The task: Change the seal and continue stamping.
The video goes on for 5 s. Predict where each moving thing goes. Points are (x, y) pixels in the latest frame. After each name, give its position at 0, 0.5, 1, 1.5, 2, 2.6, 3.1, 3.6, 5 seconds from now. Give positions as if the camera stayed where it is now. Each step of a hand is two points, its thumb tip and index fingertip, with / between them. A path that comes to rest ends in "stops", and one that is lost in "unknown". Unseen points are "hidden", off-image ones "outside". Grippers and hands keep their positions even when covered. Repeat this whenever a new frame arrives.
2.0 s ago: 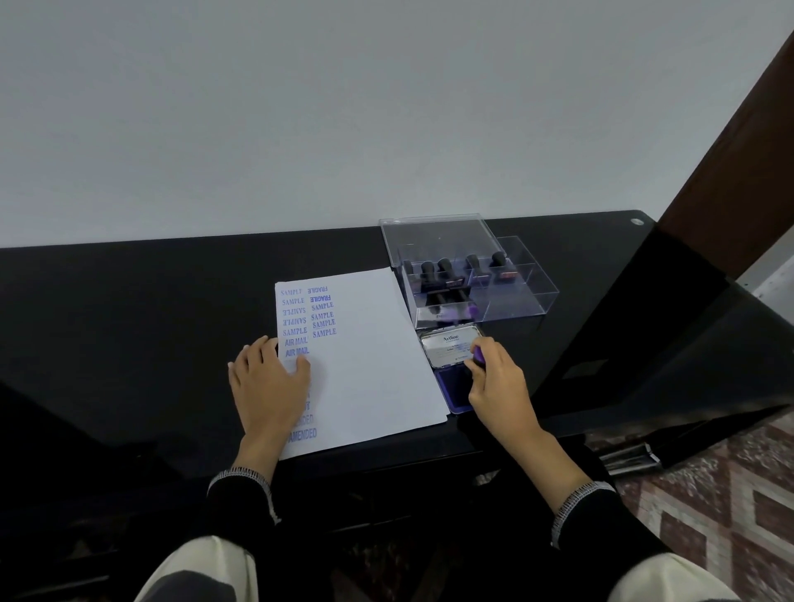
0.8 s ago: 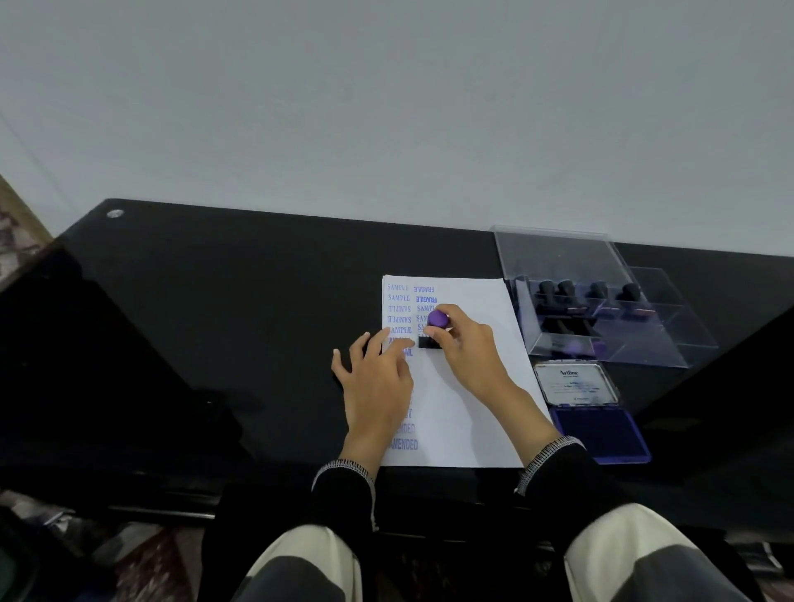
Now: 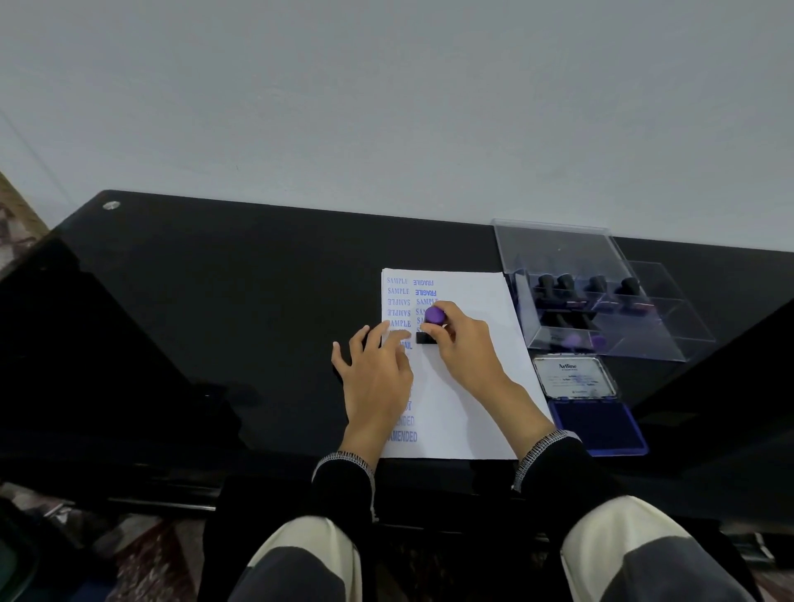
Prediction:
left hand: (398, 348)/(402, 330) (399, 344)/(381, 329) (400, 345)/(382, 332) (401, 346)/(382, 332) (401, 345)/(382, 333) (401, 345)/(382, 333) (395, 341)/(386, 338) (387, 338)/(388, 348) (400, 344)/(377, 325)

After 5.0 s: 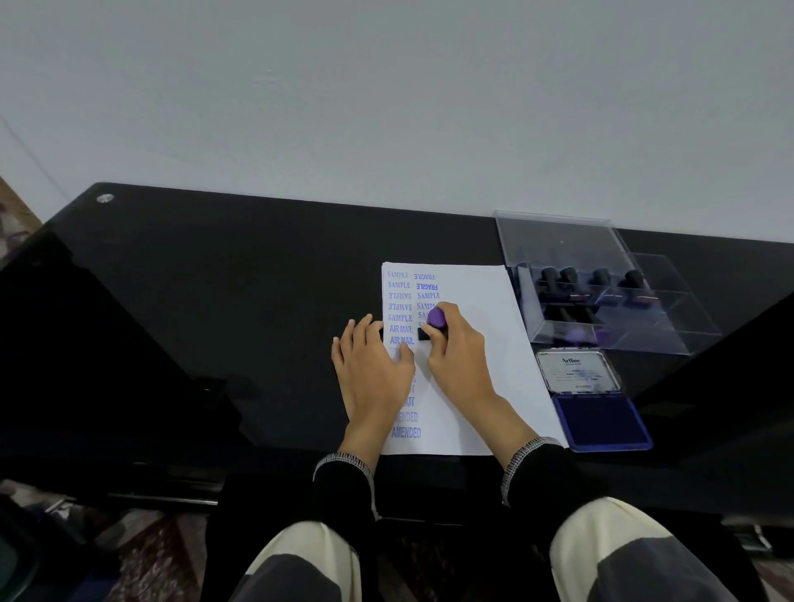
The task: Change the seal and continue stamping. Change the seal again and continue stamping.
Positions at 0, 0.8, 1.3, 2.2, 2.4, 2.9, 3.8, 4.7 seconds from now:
purple-handled rubber stamp: (433, 324) (431, 318) (438, 316) (491, 313) (556, 303) (607, 306) (559, 327) hidden
left hand: (402, 339)/(378, 319) (402, 339)/(378, 319) (402, 341)/(378, 320) (401, 337)/(385, 310) (432, 348)/(439, 335) (476, 353)/(464, 328) stops
right hand: (429, 325)/(434, 313) (429, 317)/(433, 304) (436, 312)/(438, 304) (490, 305)/(498, 295) (552, 299)/(563, 290) (595, 312)/(603, 296) (561, 311)/(568, 311) (520, 252)/(529, 259)

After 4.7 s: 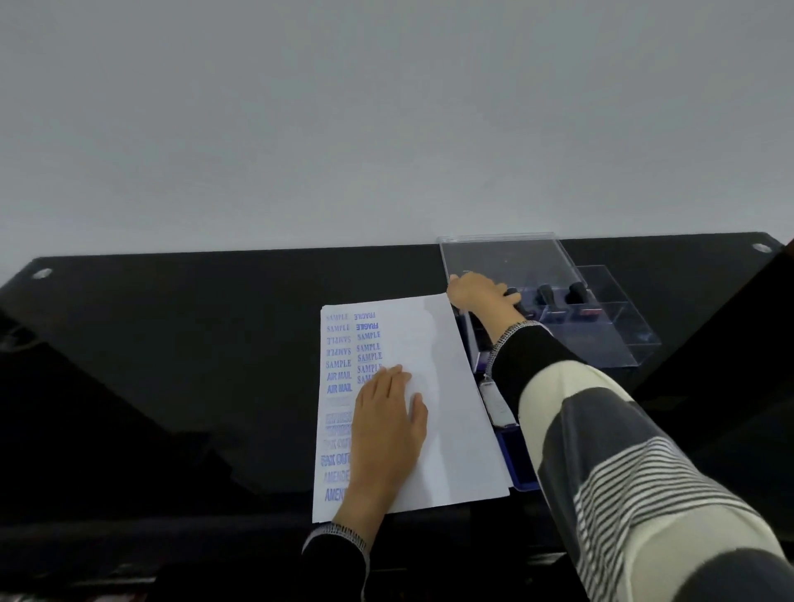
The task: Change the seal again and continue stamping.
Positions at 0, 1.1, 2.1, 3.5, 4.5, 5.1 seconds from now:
blue-topped rubber stamp: (463, 304) (581, 413) (559, 427) (557, 420) stops
left hand: (416, 392)/(405, 369) (509, 480)/(494, 418) (507, 481)/(495, 416) (509, 479)/(496, 415) (371, 396)/(320, 374) (374, 398)/(314, 363)
right hand: (457, 279)/(471, 284) (577, 424)/(570, 414) (553, 434)/(550, 423) (548, 416)/(542, 420) (550, 426)/(546, 431) (546, 421)/(545, 427)

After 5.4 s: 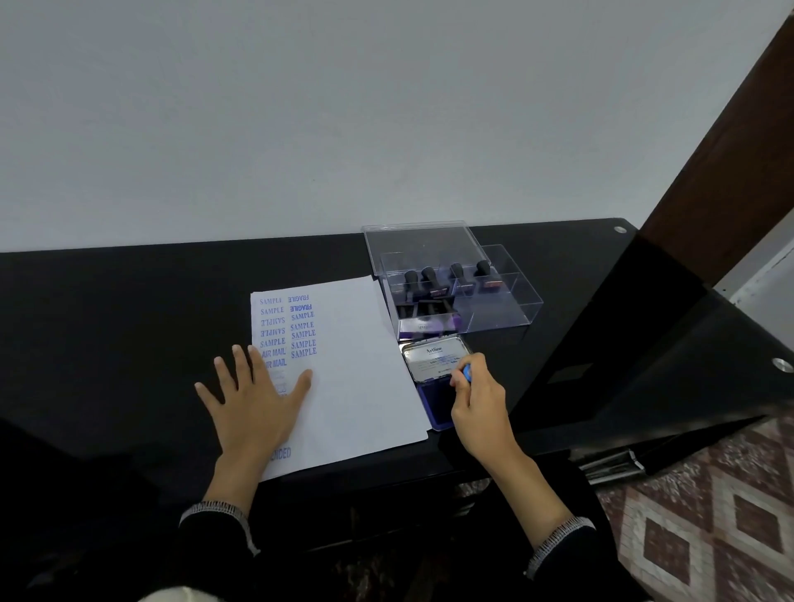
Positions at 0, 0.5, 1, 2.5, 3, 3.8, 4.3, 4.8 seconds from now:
blue-topped rubber stamp: (465, 375) (463, 370) (462, 370) (463, 368) (439, 362) (301, 345) stops
left hand: (306, 369)/(246, 343) (286, 377)/(248, 373) (288, 380)/(249, 368) (277, 385)/(260, 358) (295, 398)/(271, 357) (300, 399)/(280, 355) (298, 400)/(280, 357) (288, 383)/(260, 350)
right hand: (459, 376)/(456, 379) (454, 369)/(454, 374) (454, 371)/(454, 373) (455, 367)/(455, 375) (430, 358)/(428, 366) (291, 344)/(294, 333) stops

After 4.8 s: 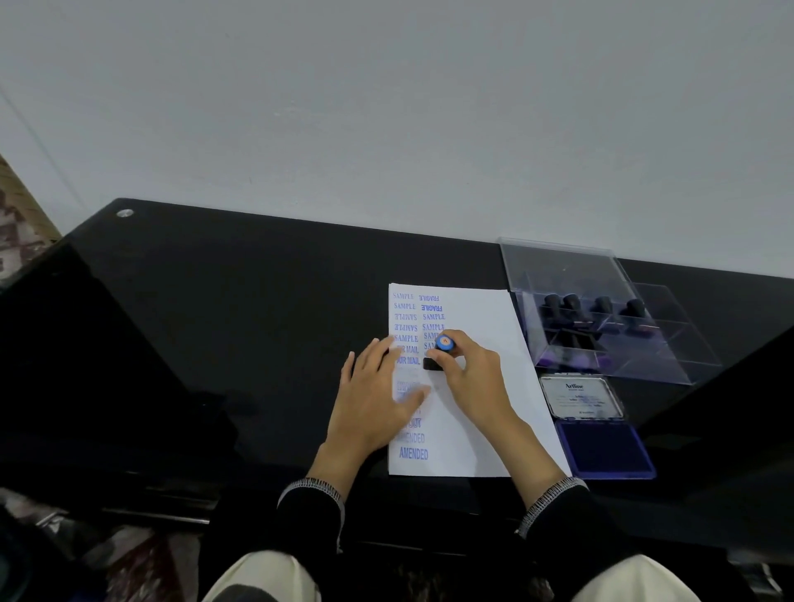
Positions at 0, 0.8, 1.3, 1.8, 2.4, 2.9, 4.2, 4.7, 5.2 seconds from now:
blue-topped rubber stamp: (440, 351) (441, 350) (442, 350) (441, 352) (440, 352) (440, 350) (440, 353) (440, 353) (478, 340)
left hand: (425, 382)/(400, 342) (432, 393)/(420, 351) (435, 399)/(421, 357) (429, 391)/(405, 340) (434, 396)/(393, 342) (416, 423)/(395, 365) (404, 376)/(389, 345) stops
right hand: (432, 348)/(438, 336) (434, 347)/(438, 339) (433, 347)/(438, 338) (434, 350)/(438, 340) (434, 348)/(439, 337) (432, 348)/(438, 335) (430, 356)/(438, 340) (430, 355)/(437, 341) (472, 334)/(477, 328)

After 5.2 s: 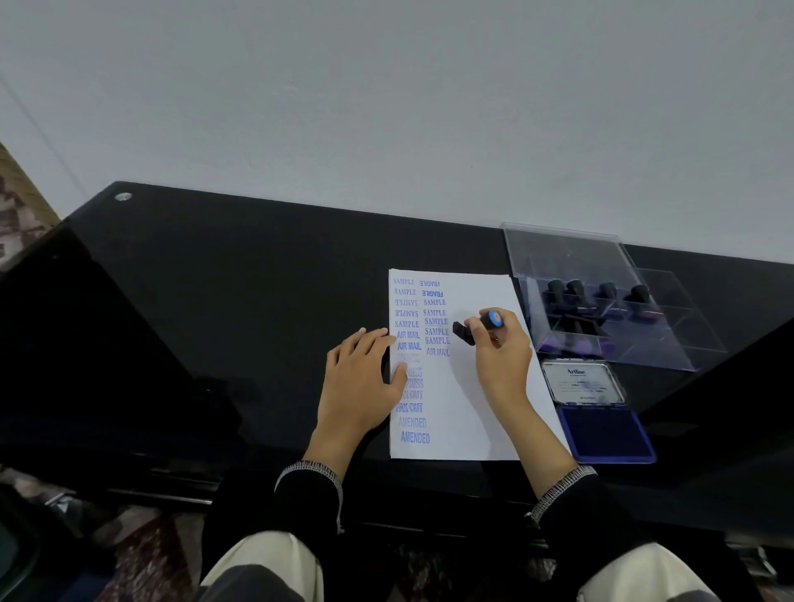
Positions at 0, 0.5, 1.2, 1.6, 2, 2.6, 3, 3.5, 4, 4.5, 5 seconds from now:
blue-topped rubber stamp: (480, 325) (493, 331) (662, 423) (646, 426) (639, 427) (637, 420) (634, 422) (629, 419) (635, 424) (636, 417) (643, 423)
left hand: (404, 360)/(392, 331) (404, 359)/(394, 332) (562, 410)/(566, 392) (590, 443)/(575, 392) (596, 453)/(574, 388) (568, 400)/(559, 373) (430, 351)/(414, 324) stops
right hand: (474, 319)/(478, 313) (489, 325)/(497, 313) (644, 416)/(646, 405) (634, 422)/(636, 417) (629, 425)/(628, 417) (628, 419)/(627, 415) (629, 423)/(626, 416) (622, 423)/(624, 416) (629, 426)/(628, 421) (621, 409)/(619, 402) (631, 411)/(627, 412)

